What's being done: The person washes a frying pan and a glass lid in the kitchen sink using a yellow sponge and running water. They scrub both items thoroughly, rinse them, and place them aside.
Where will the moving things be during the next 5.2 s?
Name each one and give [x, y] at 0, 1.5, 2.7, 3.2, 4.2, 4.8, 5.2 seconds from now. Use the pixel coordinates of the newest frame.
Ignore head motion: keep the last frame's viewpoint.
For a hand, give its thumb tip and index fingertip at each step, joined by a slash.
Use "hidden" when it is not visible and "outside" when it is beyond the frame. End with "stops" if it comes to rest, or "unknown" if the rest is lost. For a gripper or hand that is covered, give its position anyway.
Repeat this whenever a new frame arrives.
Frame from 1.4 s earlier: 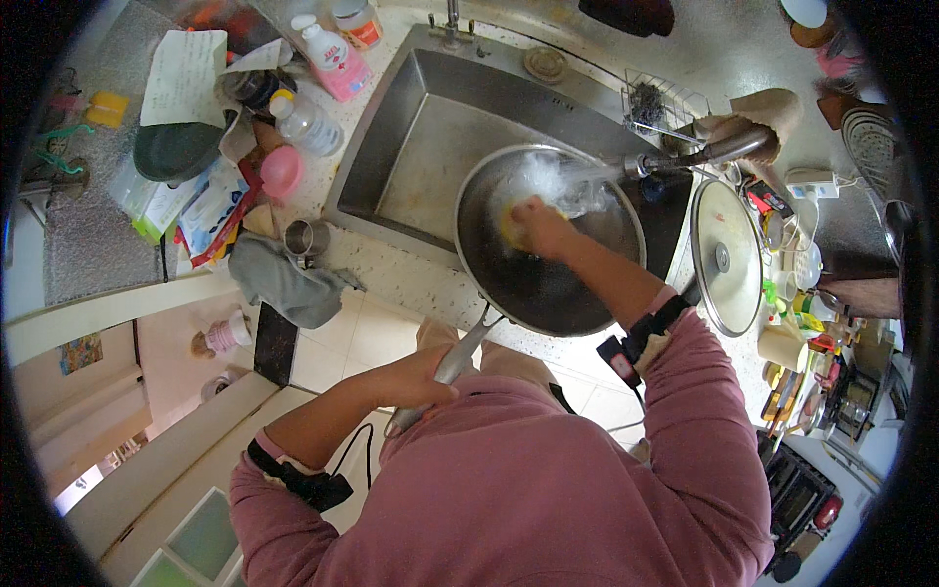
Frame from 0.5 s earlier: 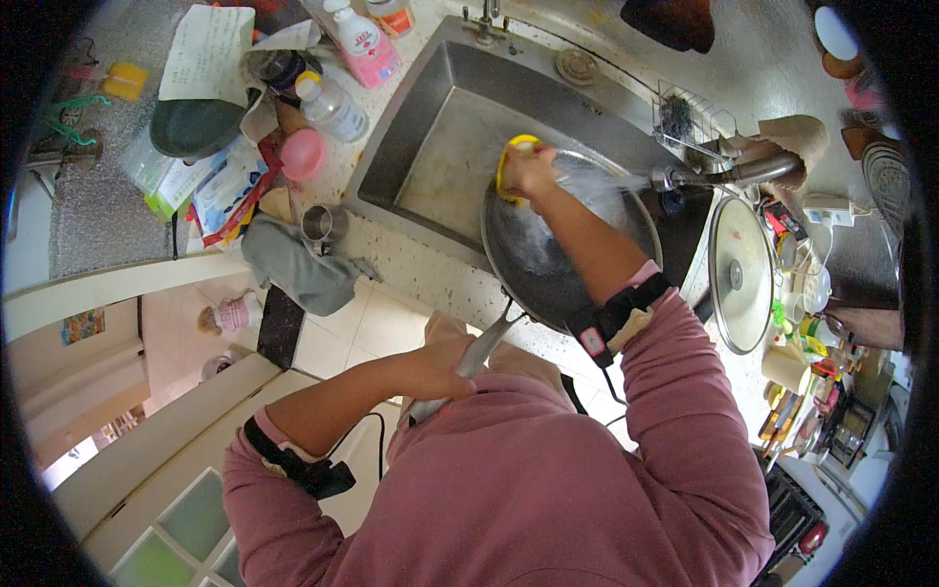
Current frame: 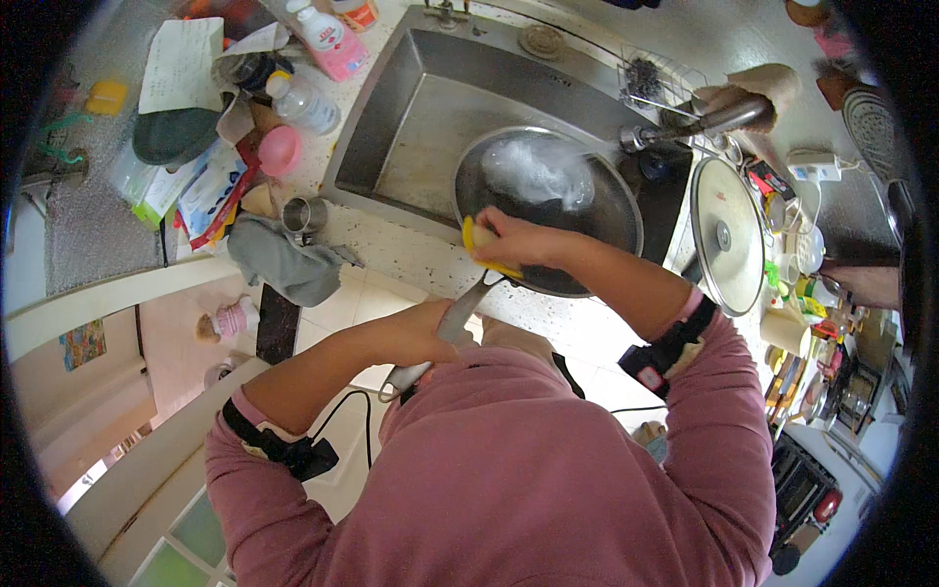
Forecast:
dark frying pan with metal handle: [547, 213] [562, 216] [561, 218] [560, 216] [532, 181] [478, 123] [479, 112]
yellow sponge: [483, 247] [618, 175] [609, 221] [481, 223] [573, 181] [581, 159] [618, 145]
left hand: [459, 360]/[460, 333] [450, 362]/[456, 329] [453, 362]/[461, 327] [459, 369]/[458, 329] [467, 308]/[462, 292] [368, 246]/[372, 214] [340, 253]/[345, 215]
right hand: [472, 256]/[477, 226] [608, 210]/[601, 196] [598, 253]/[593, 243] [484, 231]/[478, 225] [586, 163]/[563, 161] [587, 145]/[588, 141] [622, 135]/[625, 147]

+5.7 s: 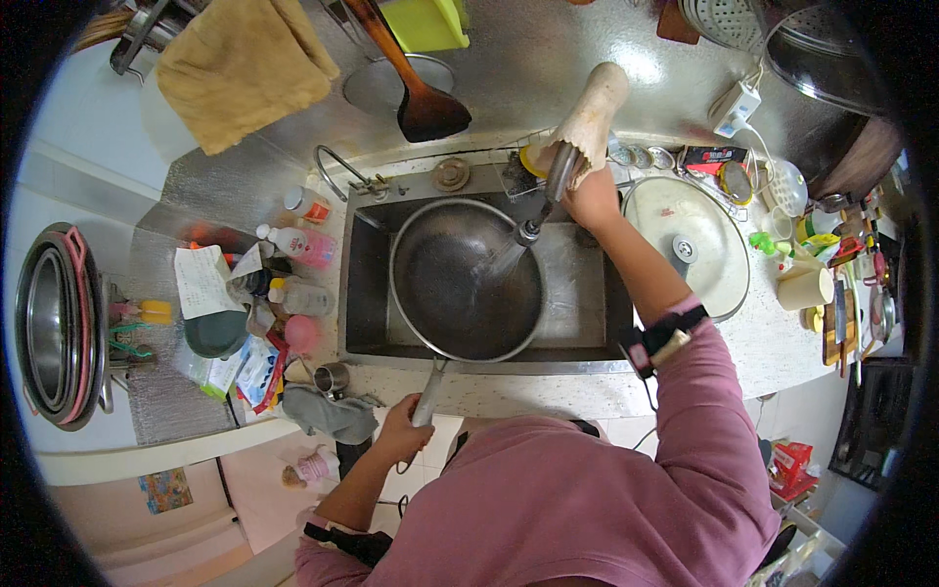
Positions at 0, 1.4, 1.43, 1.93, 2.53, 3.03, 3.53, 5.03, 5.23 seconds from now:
dark frying pan with metal handle: [467, 280] [427, 285] [426, 286] [414, 294] [415, 306] [750, 400] [812, 500] hidden hidden
left hand: [431, 430]/[426, 401] [360, 427]/[353, 404] [356, 429]/[349, 406] [336, 436]/[328, 414] [380, 463]/[377, 439] [598, 505]/[612, 491] [761, 498]/[771, 488] [891, 386]/[892, 379] [898, 364]/[899, 355]
right hand: [560, 177]/[566, 160] [358, 402]/[351, 396] [355, 405]/[348, 398] [337, 415]/[328, 404] [370, 451]/[366, 440] [613, 506]/[611, 481] [767, 499]/[770, 482] [893, 382]/[891, 374] [901, 356]/[899, 350]

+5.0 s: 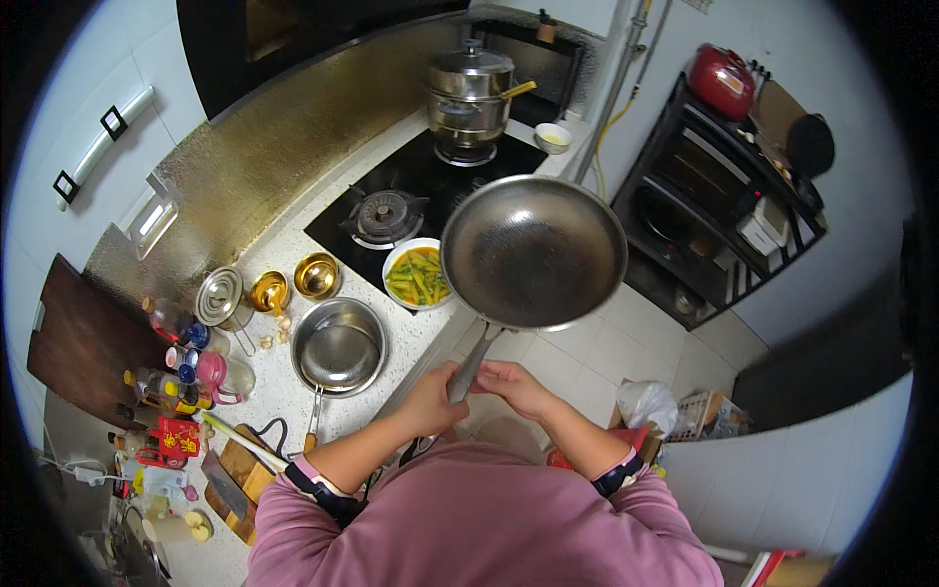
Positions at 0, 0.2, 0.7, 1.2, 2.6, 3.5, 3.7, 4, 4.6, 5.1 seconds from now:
dark frying pan with metal handle: [534, 252] [474, 191] [379, 182] [374, 187] stops
white bowl of green vegetables: [420, 274] [420, 274] [420, 274] [420, 274] [440, 313] [396, 513] [362, 556] outside outside [210, 573]
left hand: [465, 404]/[464, 381] [458, 334]/[452, 314] [450, 257]/[431, 257] [462, 237]/[451, 245] [449, 349]/[449, 347] [422, 552]/[416, 540] outside/[390, 576] outside outside [230, 586]/[231, 581]
right hand: [476, 381]/[460, 373] [457, 307]/[441, 309] [429, 248]/[421, 259] [452, 228]/[447, 240] [530, 256]/[528, 263] [419, 472]/[401, 478] [378, 516]/[363, 521] [324, 575]/[321, 576] outside [232, 569]/[239, 569]

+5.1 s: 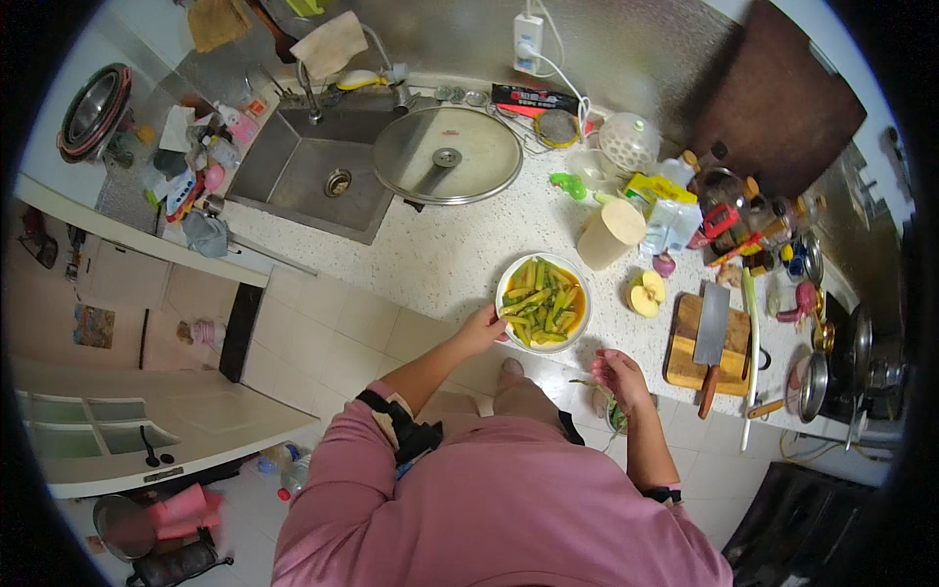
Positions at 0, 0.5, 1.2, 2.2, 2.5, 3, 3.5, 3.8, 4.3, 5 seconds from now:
glass lid with metal rim: [448, 156] [448, 156] [443, 153] [329, 174] [307, 166] [310, 159] [309, 160] [313, 160] [318, 161] [311, 156]
white bowl of green vegetables: [543, 302] [549, 284] stops
metal faucet spray head: [315, 116] [315, 116] [315, 116] [315, 116] [315, 116] [315, 116] [315, 116] [319, 114] [322, 120] [332, 129]
metal faucet lever: [401, 70] [401, 70] [401, 70] [401, 70] [401, 70] [404, 95] [391, 98] [382, 87] [382, 87] hidden
left hand: [505, 320]/[510, 315] [464, 306]/[472, 301] [430, 216]/[424, 186] [325, 226]/[332, 207] [305, 214]/[310, 197] [310, 207]/[309, 194] [309, 207]/[307, 194] [310, 206]/[308, 194] [317, 205]/[317, 193] [310, 195]/[311, 186]
right hand: [609, 353]/[597, 353] [546, 361]/[540, 358] [467, 252]/[468, 249] [338, 230]/[347, 220] [397, 156]/[411, 132] [417, 117]/[428, 114] [403, 121]/[417, 102] [320, 122]/[339, 124] [328, 114]/[332, 120] [330, 121]/[342, 131]

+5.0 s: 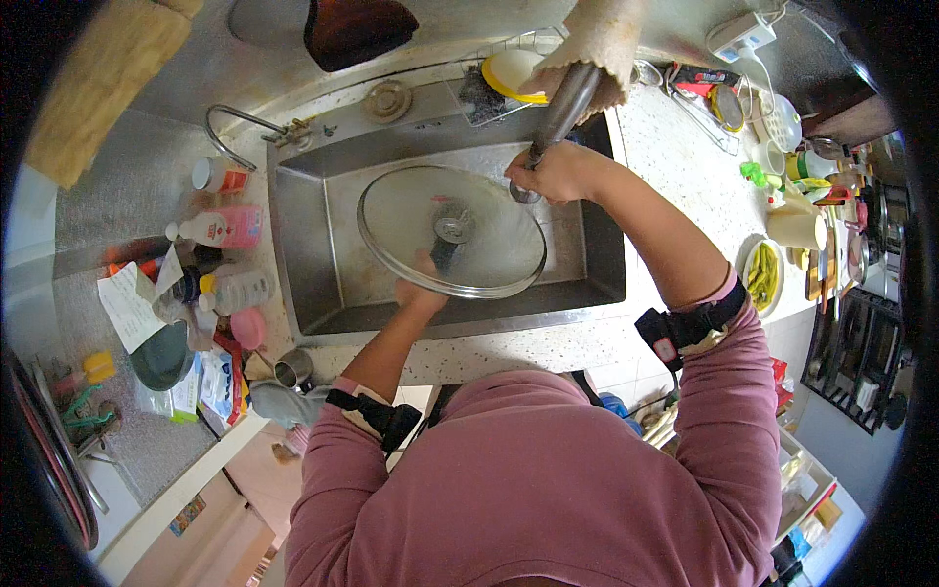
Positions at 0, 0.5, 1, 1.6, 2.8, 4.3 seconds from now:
glass lid with metal rim: [452, 230] [449, 232] [419, 213] [423, 225] [500, 247] [505, 233]
metal faucet spray head: [525, 188] [492, 178] [511, 201] [513, 171] [504, 166] [504, 166]
left hand: [448, 274]/[428, 256] [440, 270]/[424, 261] [415, 253]/[391, 241] [412, 255]/[398, 256] [465, 290]/[476, 254] [422, 279]/[436, 235]
right hand: [509, 173]/[526, 180] [489, 163]/[478, 169] [499, 181]/[495, 200] [506, 157]/[509, 162] [600, 227]/[573, 229] [598, 248]/[571, 225]

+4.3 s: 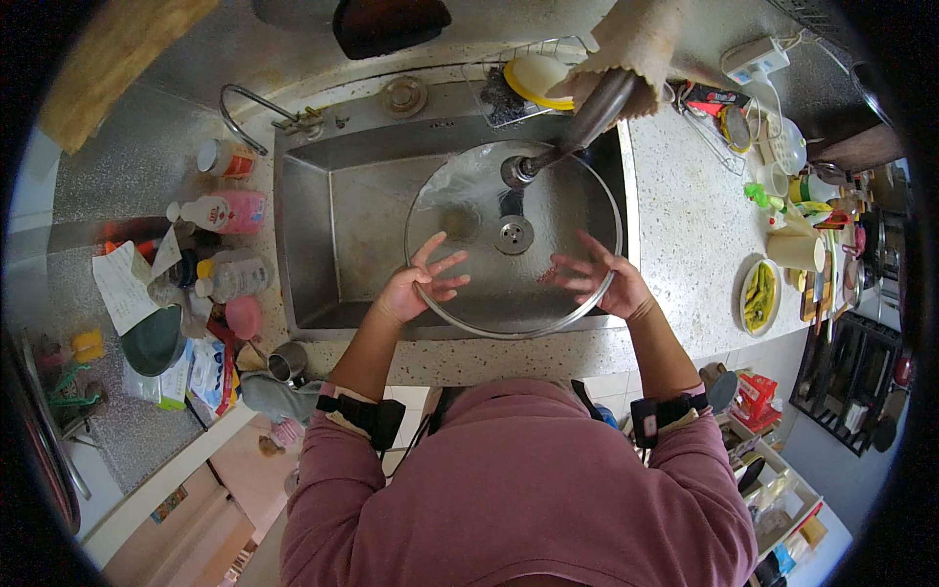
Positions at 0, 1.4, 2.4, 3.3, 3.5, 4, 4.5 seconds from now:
glass lid with metal rim: [512, 238] [491, 236] [515, 239] [514, 231] [488, 228] [436, 225] [460, 235]
left hand: [426, 278]/[442, 235] [425, 289]/[415, 253] [435, 280]/[436, 251] [442, 270]/[449, 256] [428, 279]/[420, 254] [400, 280]/[377, 262] [427, 285]/[401, 270]
right hand: [604, 258]/[578, 234] [572, 270]/[563, 239] [601, 257]/[579, 254] [539, 282]/[568, 255] [532, 282]/[546, 248] [512, 264]/[507, 249] [602, 146]/[597, 139]

